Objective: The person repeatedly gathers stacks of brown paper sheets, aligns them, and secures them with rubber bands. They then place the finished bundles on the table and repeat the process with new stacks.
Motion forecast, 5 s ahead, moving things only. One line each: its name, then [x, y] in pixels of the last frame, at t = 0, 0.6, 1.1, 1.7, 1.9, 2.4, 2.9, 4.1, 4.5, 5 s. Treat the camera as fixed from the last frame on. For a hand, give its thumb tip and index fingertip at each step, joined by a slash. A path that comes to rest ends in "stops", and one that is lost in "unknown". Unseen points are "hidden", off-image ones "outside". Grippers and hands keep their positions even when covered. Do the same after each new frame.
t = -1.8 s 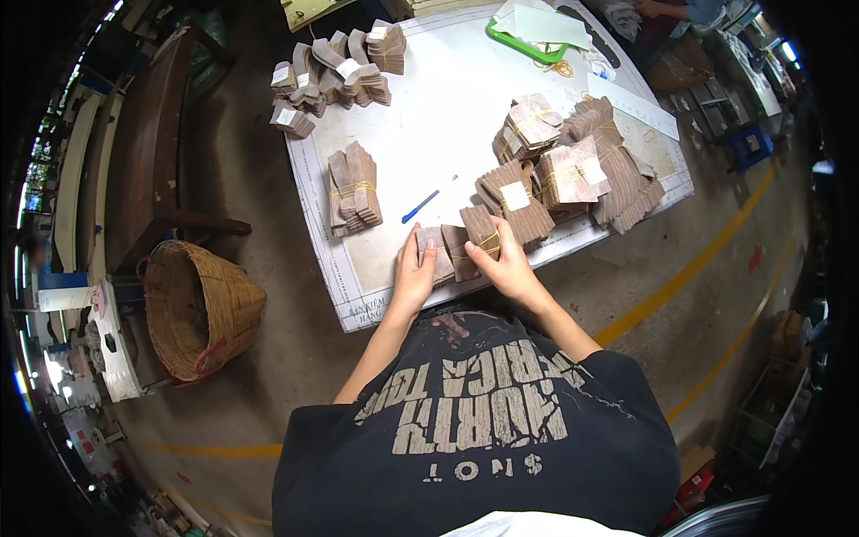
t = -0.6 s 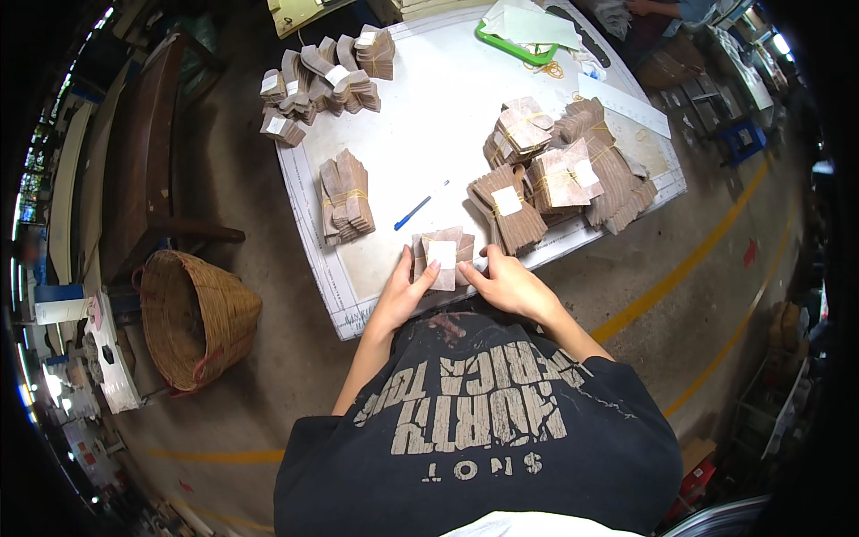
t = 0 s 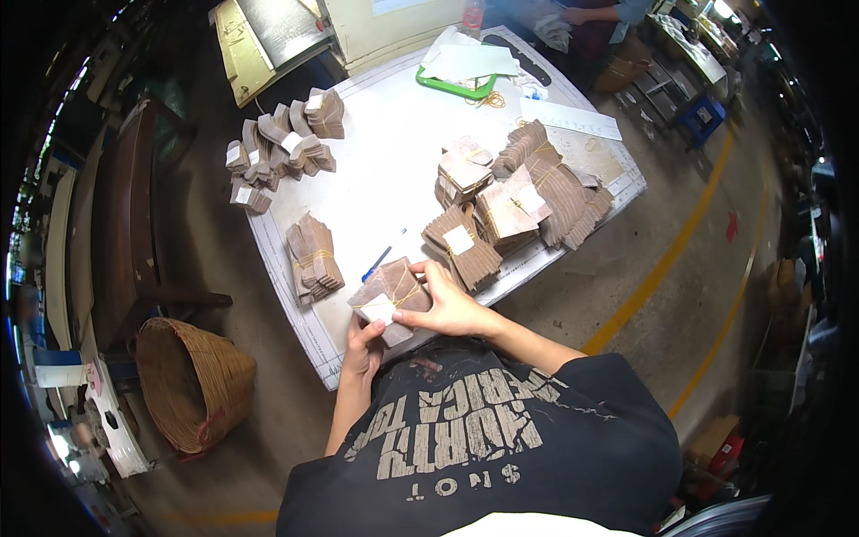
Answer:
labelled bundle of brown sheets: [391, 301] [382, 309] [451, 334] [431, 320] [482, 276] [526, 268] [504, 272] [529, 256] [531, 239] [485, 266]
yellow rubber band: [595, 148] [595, 148] [595, 146] [573, 140] [547, 161] [529, 199] [553, 182] [577, 172] [573, 239] [565, 216]
left hand: [381, 323]/[373, 293] [340, 329]/[372, 278] [387, 329]/[414, 293] [441, 270]/[428, 251] [490, 235]/[483, 214] [508, 236]/[510, 204] [445, 289]/[457, 229] [515, 276]/[497, 226] [533, 255]/[502, 224] [473, 251]/[468, 224]
right hand: [396, 318]/[415, 269] [452, 349]/[424, 310] [589, 142]/[589, 138] [567, 132]/[569, 131] [545, 172]/[547, 169] [519, 195]/[517, 197] [566, 178]/[535, 187] [629, 191]/[549, 170] [624, 248]/[585, 256] [578, 191]/[568, 196]

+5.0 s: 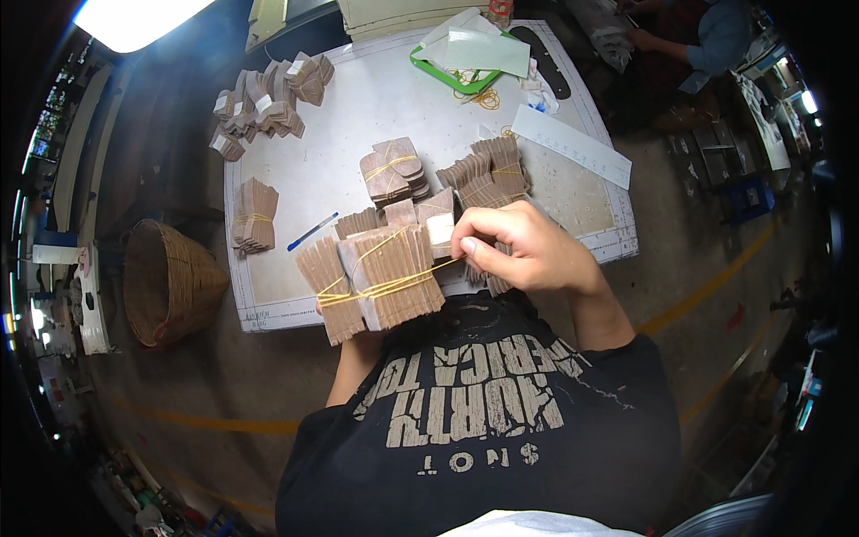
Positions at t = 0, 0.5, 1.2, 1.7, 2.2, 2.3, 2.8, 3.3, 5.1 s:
labelled bundle of brown sheets: [372, 281] [316, 322] [419, 311] [423, 301] [400, 292] [401, 277] [415, 245] [310, 267] hidden
yellow rubber band: [423, 274] [422, 249] [485, 290] [486, 272] [462, 209] [461, 210] [385, 253] hidden hidden
left hand: [357, 264]/[377, 232] [309, 298]/[331, 231] [394, 272]/[419, 208] [408, 271]/[411, 198] [402, 272]/[391, 189] [383, 280]/[373, 189] [407, 270]/[369, 197] [288, 280]/[294, 257] [309, 85]/[295, 67]
right hand: [465, 248]/[457, 247] [531, 152]/[484, 153] [509, 176]/[429, 161] [469, 231]/[466, 253] [555, 203]/[505, 225] [559, 220]/[491, 226] [443, 329]/[412, 279] [498, 202]/[485, 204] [549, 202]/[541, 208]

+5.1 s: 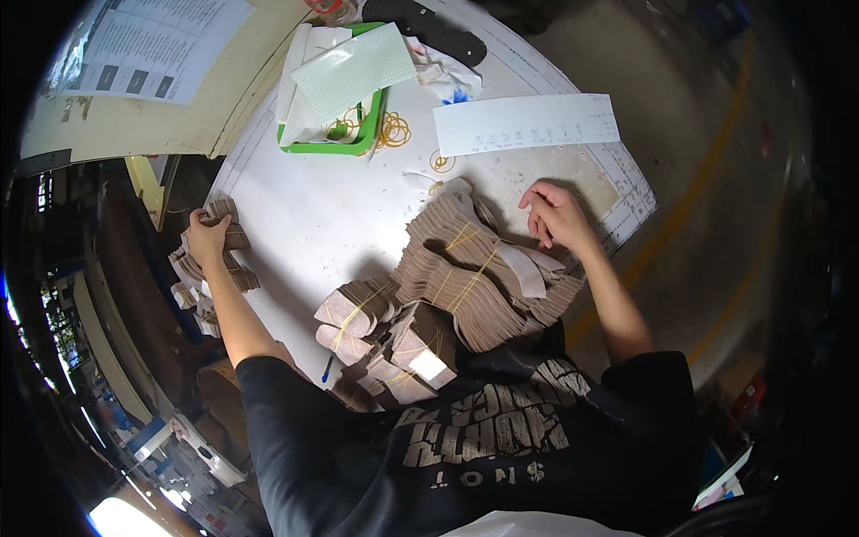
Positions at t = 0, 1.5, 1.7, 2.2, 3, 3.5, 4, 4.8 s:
bunch of small brown sheet stacks: [223, 223] [304, 456] [323, 439] [318, 437] [311, 438] [316, 427] stops
left hand: [227, 218]/[203, 212] [300, 434]/[288, 435] [328, 412]/[304, 417] [352, 420]/[316, 410] [311, 418]/[293, 408] [326, 413]/[310, 402] [336, 420]/[314, 409] [317, 412]/[312, 406]
right hand: [530, 198]/[524, 209] [502, 137]/[507, 136] [512, 145]/[509, 145] [332, 396]/[329, 392] [338, 403]/[330, 398] [350, 402]/[342, 388] stops

